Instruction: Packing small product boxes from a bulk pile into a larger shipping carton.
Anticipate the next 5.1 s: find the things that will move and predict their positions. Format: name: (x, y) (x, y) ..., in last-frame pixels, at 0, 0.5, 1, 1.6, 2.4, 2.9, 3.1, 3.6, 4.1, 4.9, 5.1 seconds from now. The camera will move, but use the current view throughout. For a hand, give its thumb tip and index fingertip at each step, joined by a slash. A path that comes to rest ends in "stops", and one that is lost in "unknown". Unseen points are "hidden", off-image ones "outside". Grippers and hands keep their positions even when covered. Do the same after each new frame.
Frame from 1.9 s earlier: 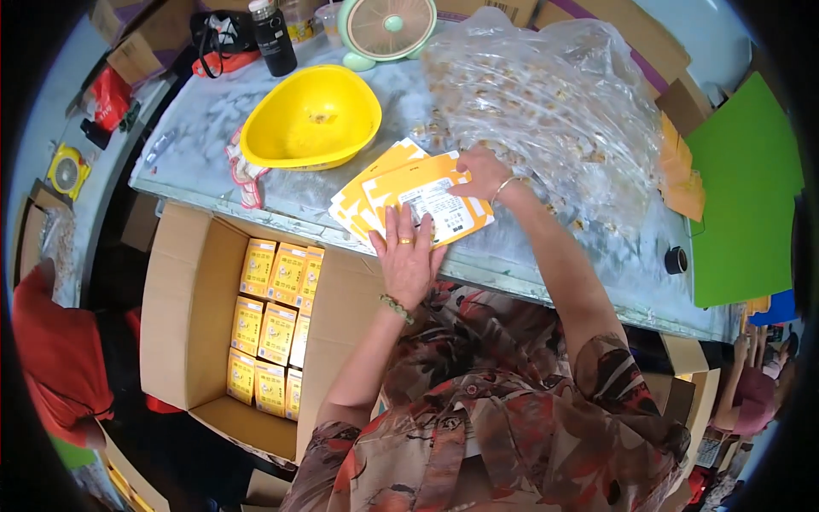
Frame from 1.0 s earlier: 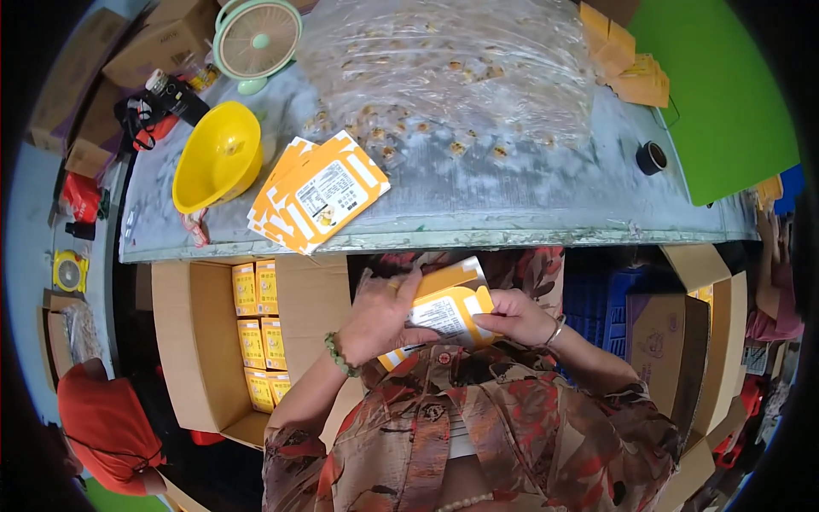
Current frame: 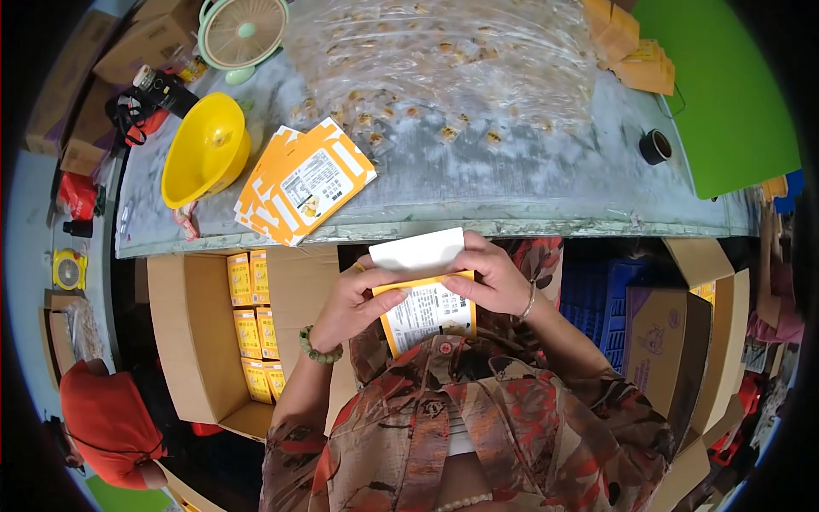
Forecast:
yellow and white product box: (426, 305) (394, 267) (384, 216) (409, 152) (436, 162) (415, 154) (412, 152) (312, 217) (344, 216) (341, 210) (370, 206)
handful of clear-wrapped candies: hidden (457, 126) (484, 175) (487, 183) (481, 173) hidden hidden hidden hidden hidden hidden
handful of clear-wrapped candies: hidden hidden hidden hidden hidden hidden hidden (476, 126) (458, 157) (478, 176) (472, 181)
left hand: (397, 291)/(400, 282) (344, 265)/(350, 251) (332, 228)/(337, 217) (372, 156)/(364, 152) (398, 173)/(397, 169) (378, 192)/(387, 174) (369, 192)/(381, 172) (283, 260)/(293, 235) (312, 254)/(318, 239) (306, 248)/(315, 234) (333, 236)/(335, 224)
right hand: (451, 281)/(446, 267) (442, 129)/(450, 101) (489, 193)/(480, 156) (501, 207)/(501, 153) (491, 159)/(483, 149) (442, 152)/(435, 156) (449, 150)/(440, 130) (451, 146)/(460, 120) (451, 182)/(447, 158) (463, 145)/(460, 127) (472, 198)/(459, 162)

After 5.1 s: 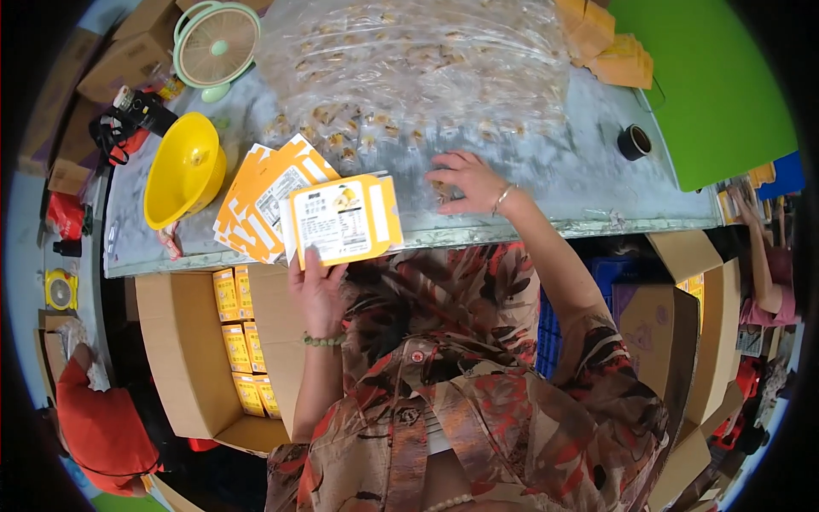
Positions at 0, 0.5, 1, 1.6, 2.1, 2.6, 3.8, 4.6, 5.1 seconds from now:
yellow and white product box: (342, 220) (390, 182) (387, 162) (394, 248) (408, 312) (411, 313) (273, 230) (247, 296) (267, 280)
left hand: (307, 253)/(309, 239) (360, 198)/(358, 190) (364, 200)/(363, 183) (373, 259)/(321, 214) (360, 299)/(372, 285) (383, 308)/(380, 300) (257, 315)/(220, 309) (252, 311)/(254, 313) (273, 308)/(268, 311)
right hand: (445, 207)/(430, 171) (455, 211)/(448, 168) (456, 153)/(436, 155) (444, 220)/(449, 170) (441, 296)/(431, 269) (431, 302)/(430, 286) (299, 234)/(290, 206) (322, 293)/(317, 284) (334, 291)/(330, 280)

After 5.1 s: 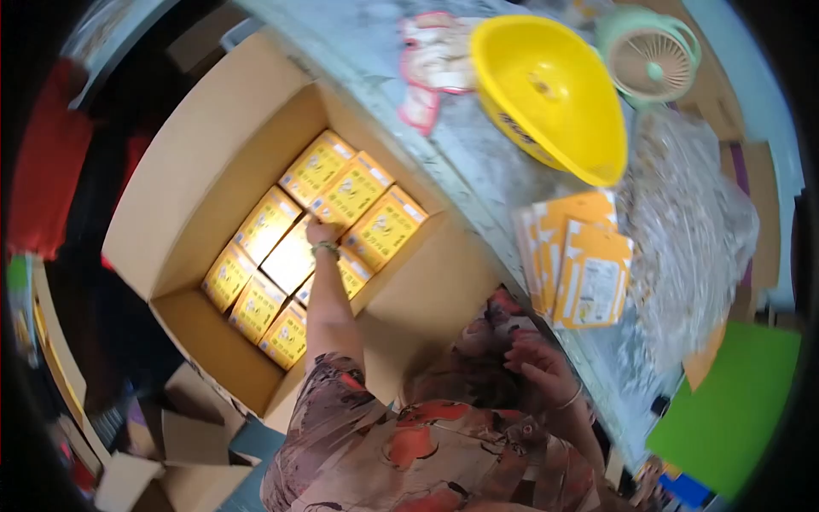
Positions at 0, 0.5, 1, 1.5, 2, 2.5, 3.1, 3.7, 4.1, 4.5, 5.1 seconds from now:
yellow and white product box: (594, 280) (592, 276) (609, 289) (573, 430) (585, 409) (575, 426) (547, 333) (595, 313) (607, 307) (613, 305) (616, 303)
handful of clear-wrapped candies: hidden hidden hidden hidden hidden hidden (623, 260) (621, 352) (609, 341) (609, 342) (611, 334)
left hand: (333, 224)/(323, 219) (561, 320)/(578, 293) (566, 323)/(588, 295) (563, 429)/(594, 394) (595, 388)/(599, 361) (576, 417)/(585, 401) (539, 341)/(541, 325) (582, 315)/(582, 302) (599, 305)/(596, 289) (607, 298)/(604, 284) (613, 292)/(607, 279)
right hand: (529, 364)/(522, 344) (620, 274)/(621, 264) (624, 273)/(630, 262) (590, 426)/(585, 421) (605, 400)/(621, 374) (589, 419)/(601, 407) (600, 289)/(618, 266) (617, 377)/(632, 361) (624, 349)/(631, 336) (607, 364)/(632, 332) (601, 363)/(630, 324)

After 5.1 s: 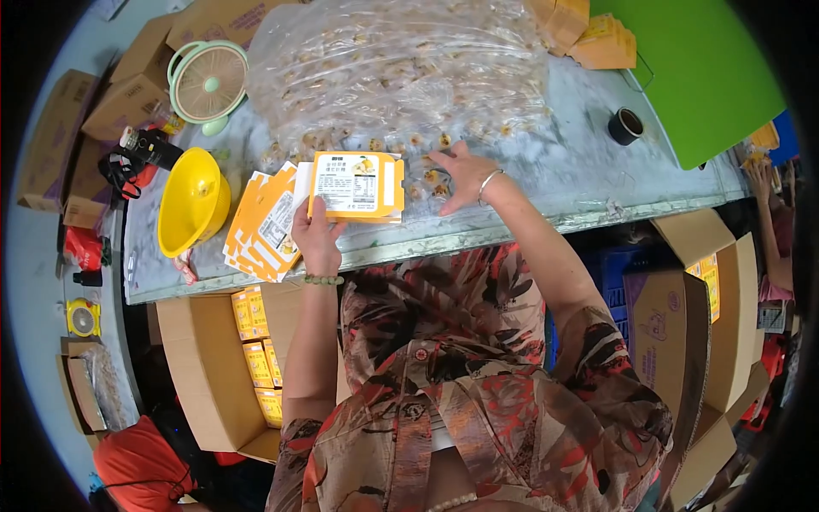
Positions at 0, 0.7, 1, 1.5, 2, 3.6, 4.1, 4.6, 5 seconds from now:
yellow and white product box: (353, 186) (369, 182) (335, 187) (316, 207) (296, 205) (377, 179) (368, 212) (386, 260) (384, 272)
handful of clear-wrapped candies: hidden hidden hidden (396, 158) (433, 184) hidden hidden hidden hidden
left hand: (317, 199)/(319, 194) (338, 213)/(347, 203) (303, 232)/(319, 215) (286, 247)/(298, 231) (269, 247)/(280, 230) (351, 213)/(354, 202) (360, 231)/(309, 180) (338, 239)/(343, 215) (367, 264)/(351, 241)
right hand: (449, 212)/(434, 153) (407, 194)/(399, 140) (437, 124)/(435, 118) (388, 178)/(391, 151) (435, 155)/(428, 135) (412, 174)/(410, 151) (428, 158)/(438, 103) (410, 218)/(399, 190) (399, 247)/(396, 224)

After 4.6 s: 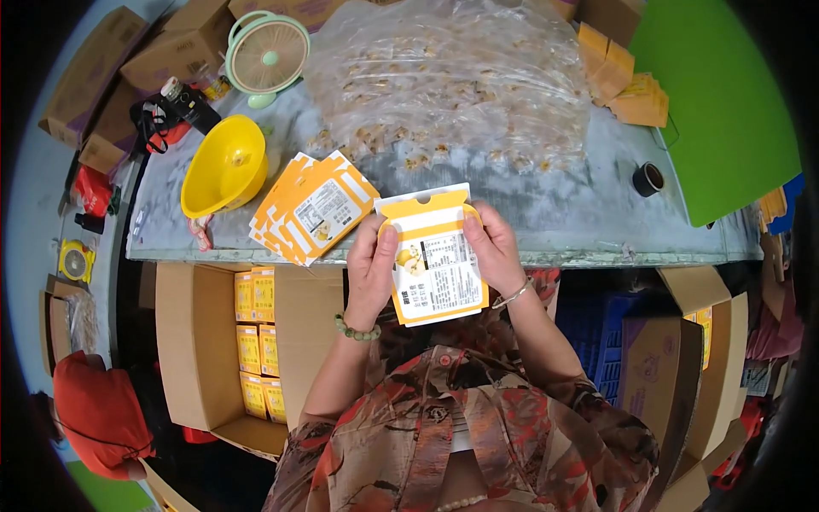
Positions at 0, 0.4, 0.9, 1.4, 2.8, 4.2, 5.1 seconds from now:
yellow and white product box: (433, 260) (428, 269) (389, 276) (279, 276) (248, 300) (251, 277) (234, 295)
yellow and white product box: (326, 211) (326, 211) (326, 211) (326, 211) (326, 211) (380, 199) (325, 208)
left hand: (395, 230)/(400, 209) (418, 259)/(408, 234) (399, 264)/(382, 240) (296, 278)/(336, 259) (262, 317)/(266, 326) (257, 296)/(256, 299) (318, 240)/(301, 215)
right hand: (462, 225)/(454, 199) (450, 249)/(452, 228) (424, 253)/(432, 230) (340, 253)/(339, 218) (348, 283)/(346, 274) (400, 183)/(408, 167) (330, 176)/(332, 154)

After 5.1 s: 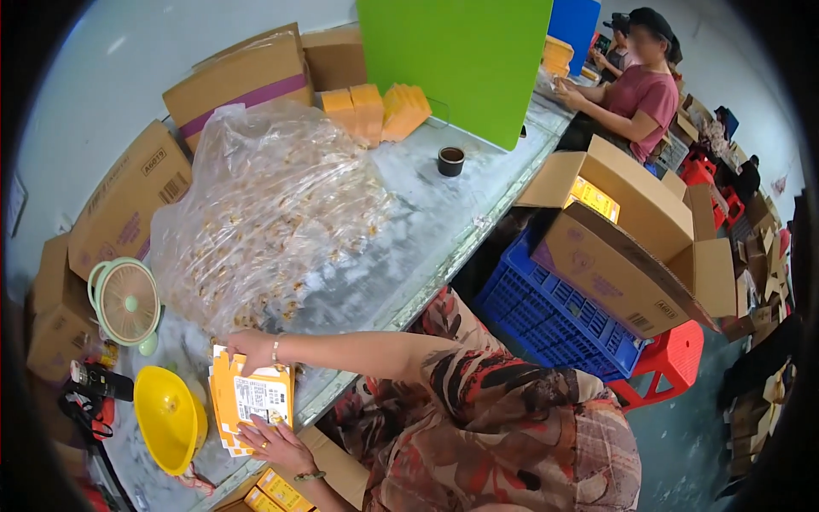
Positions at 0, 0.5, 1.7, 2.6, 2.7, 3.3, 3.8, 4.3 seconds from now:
yellow and white product box: (261, 397) (349, 393) (334, 382) (340, 380) (345, 378) (362, 393) (357, 392) (317, 397)
left hand: (278, 423)/(250, 416) (326, 391)/(283, 370) (308, 380)/(293, 365) (336, 379)/(301, 369) (332, 380)/(291, 374) (316, 396)/(308, 379) (336, 408)/(316, 392) (303, 423)/(289, 416)
right hand: (243, 371)/(231, 354) (306, 361)/(282, 351) (345, 353)/(330, 341) (342, 341)/(327, 317) (347, 334)/(334, 291) (351, 359)/(336, 347) (330, 368)/(322, 356) (310, 330)/(298, 317)

